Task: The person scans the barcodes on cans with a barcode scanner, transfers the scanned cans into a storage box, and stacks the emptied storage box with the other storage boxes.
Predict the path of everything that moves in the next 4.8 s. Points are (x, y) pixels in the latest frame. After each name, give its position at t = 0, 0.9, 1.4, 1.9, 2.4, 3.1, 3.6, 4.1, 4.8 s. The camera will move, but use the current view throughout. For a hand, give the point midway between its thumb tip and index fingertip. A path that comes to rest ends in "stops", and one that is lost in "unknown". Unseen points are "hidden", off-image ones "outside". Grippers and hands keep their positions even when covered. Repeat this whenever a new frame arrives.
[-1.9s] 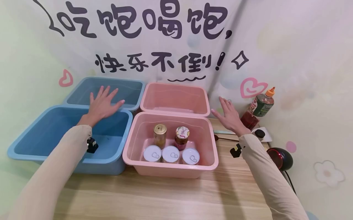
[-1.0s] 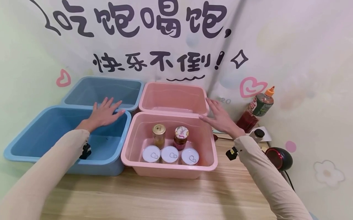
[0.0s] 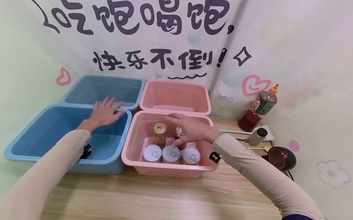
green-label pull-tab can: (153, 155) (153, 155) (153, 155) (145, 153) (144, 154) (148, 153) (161, 140) (189, 133) (227, 138)
left hand: (124, 106) (124, 106) (133, 108) stops
right hand: (165, 132) (145, 154) (144, 157) (143, 158) (143, 157) (145, 154) (160, 141) (189, 134) (228, 140)

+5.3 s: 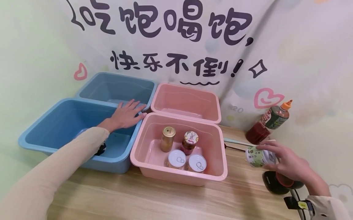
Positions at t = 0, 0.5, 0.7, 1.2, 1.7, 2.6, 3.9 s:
green-label pull-tab can: (261, 157) (268, 165) (268, 162) (258, 138) (226, 109) (180, 104) (167, 108)
right hand: (258, 158) (265, 165) (265, 163) (256, 138) (224, 110) (177, 102) (163, 111)

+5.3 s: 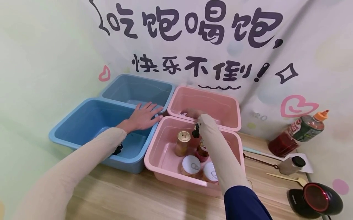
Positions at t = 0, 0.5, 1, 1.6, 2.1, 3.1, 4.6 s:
right hand: (181, 117) (184, 112) (189, 108) (192, 125) (192, 152) (186, 167) (184, 169)

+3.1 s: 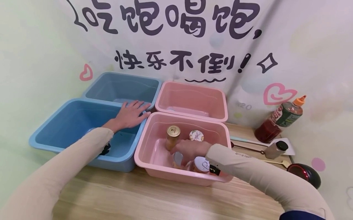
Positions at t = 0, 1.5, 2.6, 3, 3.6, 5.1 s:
yellow-label pull-tab can: (180, 160) (179, 161) (192, 142) (218, 140) (251, 153) (261, 141)
right hand: (176, 161) (175, 164) (190, 144) (214, 143) (246, 156) (257, 143)

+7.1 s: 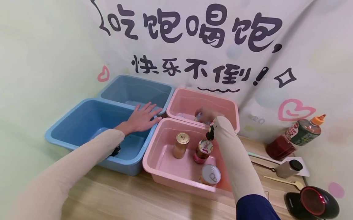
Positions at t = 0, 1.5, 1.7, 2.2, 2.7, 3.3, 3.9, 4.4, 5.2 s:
right hand: (196, 119) (189, 122) (191, 123) (194, 116) (201, 115) (206, 145) (202, 170) (201, 177) (204, 179)

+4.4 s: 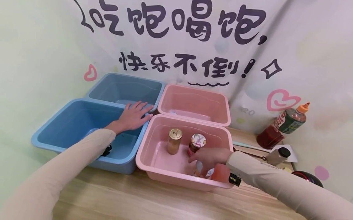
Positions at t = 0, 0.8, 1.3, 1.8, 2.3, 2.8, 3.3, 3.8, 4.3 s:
orange-label pull-tab can: (204, 169) (205, 170) (204, 170) (201, 169) (197, 162) (215, 150) (250, 157) (270, 175) (276, 177)
right hand: (194, 171) (197, 174) (198, 173) (195, 174) (194, 164) (211, 152) (243, 158) (263, 177) (270, 178)

